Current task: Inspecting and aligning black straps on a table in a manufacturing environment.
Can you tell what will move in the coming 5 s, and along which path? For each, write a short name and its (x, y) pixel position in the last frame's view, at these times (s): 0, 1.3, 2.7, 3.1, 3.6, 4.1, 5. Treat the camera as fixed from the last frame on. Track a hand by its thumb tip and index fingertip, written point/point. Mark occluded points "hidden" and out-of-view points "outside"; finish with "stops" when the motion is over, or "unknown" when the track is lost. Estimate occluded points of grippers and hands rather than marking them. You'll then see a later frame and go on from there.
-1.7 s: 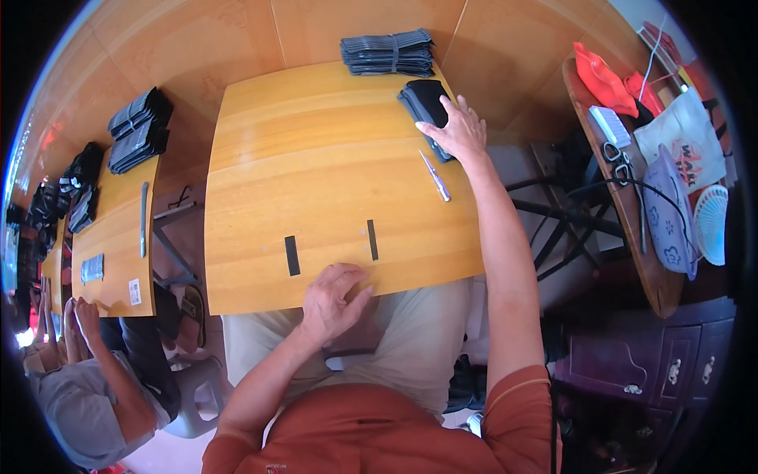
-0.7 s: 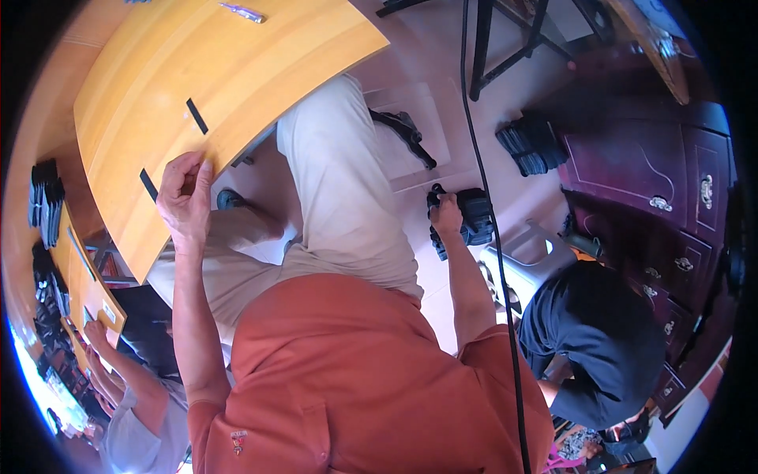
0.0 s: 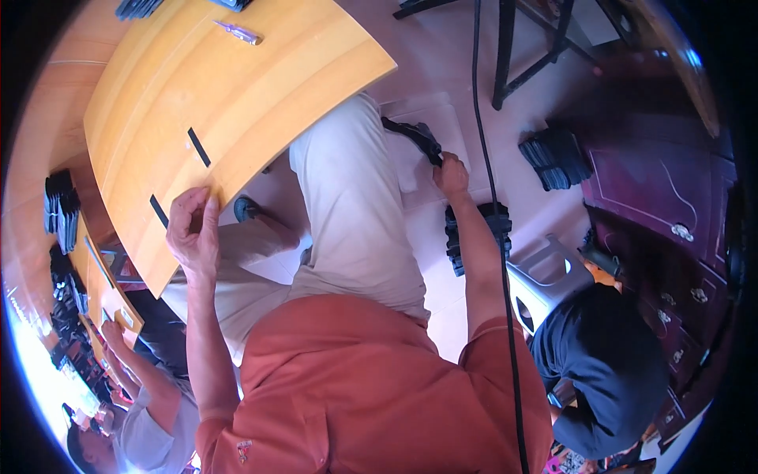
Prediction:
stack of black straps: (417, 137) (451, 157) (426, 214) (424, 215) (426, 231) (435, 241) (450, 220)
bunch of loose black straps: (403, 128) (468, 111) (478, 114) (479, 116) (474, 134) (488, 176) (403, 137)
left hand: (212, 199)/(206, 192) (460, 192)/(448, 173) (443, 181)/(439, 160) (446, 166)/(439, 160) (439, 161)/(427, 162) (439, 179)/(417, 184) (446, 184)/(439, 177)
right hand: (436, 167)/(444, 153) (466, 161)/(466, 153) (455, 129)/(456, 143) (456, 126)/(450, 143) (456, 145)/(449, 159) (482, 162)/(489, 172) (441, 197)/(442, 175)

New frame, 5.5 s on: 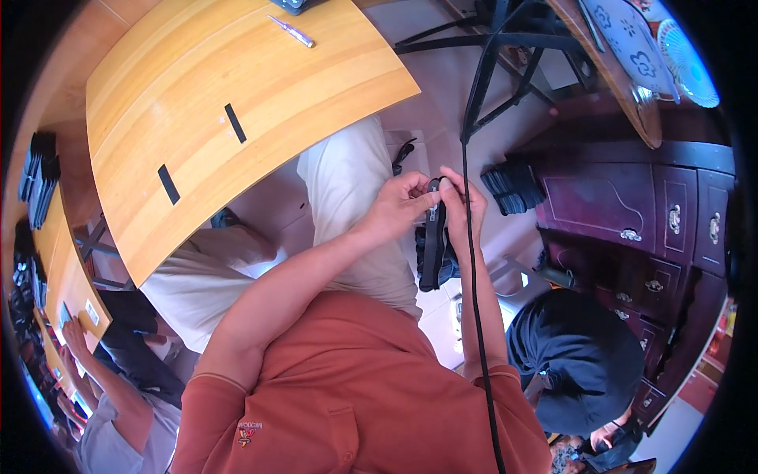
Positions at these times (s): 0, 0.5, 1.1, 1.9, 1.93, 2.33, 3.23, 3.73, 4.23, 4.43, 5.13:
stack of black straps: (432, 235) (430, 230) (300, 225) (263, 253) (260, 252) (197, 281) (164, 264) (161, 268) (162, 269) (164, 268) (168, 272)
small purple screwdriver: (293, 32) (293, 32) (293, 32) (293, 32) (293, 32) (293, 32) (293, 32) (273, 54) (216, 235) (219, 245) (226, 241)
left hand: (437, 197)/(432, 196) (434, 197)/(431, 193) (257, 176)/(275, 167) (273, 256)/(255, 245) (270, 257)/(253, 247) (233, 261)/(216, 253) (199, 250)/(190, 234) (203, 255)/(184, 240) (205, 259)/(185, 241) (208, 256)/(187, 235) (213, 250)/(197, 236)
right hand: (446, 181)/(441, 171) (440, 182)/(436, 176) (463, 186)/(459, 190) (283, 235)/(273, 205) (277, 244)/(264, 216) (236, 241)/(232, 233) (269, 54)/(277, 42) (279, 62)/(276, 48) (229, 243)/(203, 232) (236, 250)/(207, 239) (240, 247)/(221, 235)

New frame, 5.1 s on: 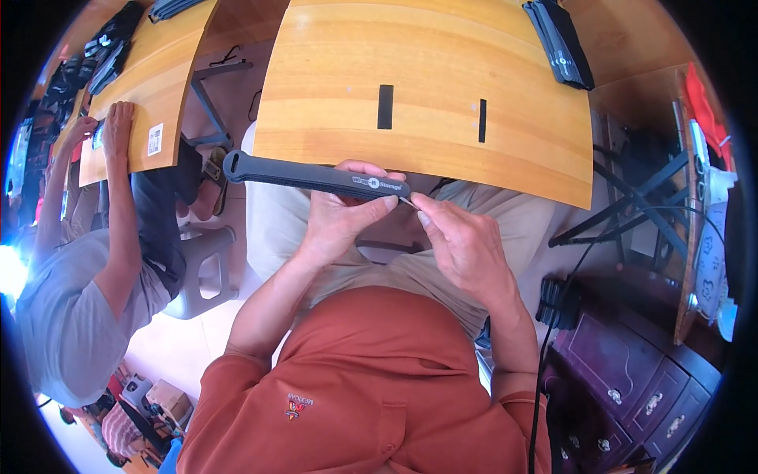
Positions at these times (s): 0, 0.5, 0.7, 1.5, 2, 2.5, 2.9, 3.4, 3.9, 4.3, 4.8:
stack of black straps: (317, 178) (312, 213) (314, 215) (307, 183) (348, 175) (347, 169) (379, 205) (359, 185) (366, 220) (313, 219) (311, 207)
small purple screwdriver: (411, 204) (403, 198) (404, 201) hidden hidden (423, 250) (449, 254) (501, 169) (545, 74) hidden hidden
single black strap: hidden hidden hidden hidden hidden hidden (409, 257) (387, 252) (456, 92) outside (313, 15)
left hand: (390, 200)/(382, 174) (389, 201)/(377, 182) (389, 203)/(377, 185) (391, 212)/(369, 178) (377, 250)/(378, 223) (385, 250)/(381, 220) (397, 280)/(399, 258) (389, 267)/(395, 242) (340, 290)/(342, 283) (317, 275)/(320, 272) (299, 245)/(331, 252)
right hand: (426, 220)/(417, 197) (415, 219)/(410, 194) (410, 217)/(407, 190) (423, 226)/(400, 204) (413, 251)/(399, 237) (392, 255)/(388, 234) (412, 243)/(414, 236) (382, 253)/(382, 236) (527, 21)/(516, 27) outside (318, 61)/(318, 51)

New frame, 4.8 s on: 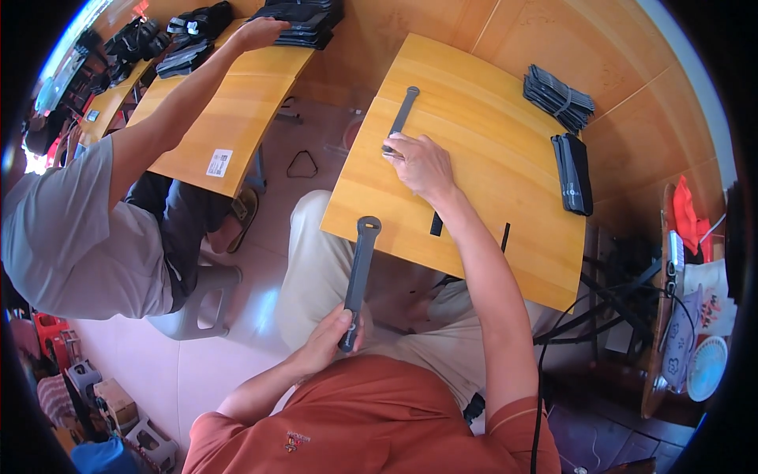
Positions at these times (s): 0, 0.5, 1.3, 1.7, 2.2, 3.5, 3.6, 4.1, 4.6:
stack of black straps: (359, 281) (363, 277) (353, 255) (356, 263) (355, 268) (356, 256) (352, 259) (366, 261) (377, 256)
single black strap: (402, 117) (392, 109) (408, 147) stops
left hand: (345, 310)/(364, 322) (357, 312)/(369, 319) (399, 283)/(397, 260) (406, 295)/(404, 269) (409, 299)/(406, 274) (403, 309)/(403, 283) (405, 306)/(402, 280) (396, 320)/(396, 300) (397, 321)/(402, 302)
right hand: (388, 155)/(389, 146) (381, 147)/(385, 141) (414, 295)/(416, 276) (429, 300)/(428, 280) (429, 308)/(431, 296) (424, 318)/(418, 301) (426, 316)/(417, 301) (423, 326)/(420, 317) (418, 325)/(411, 312)

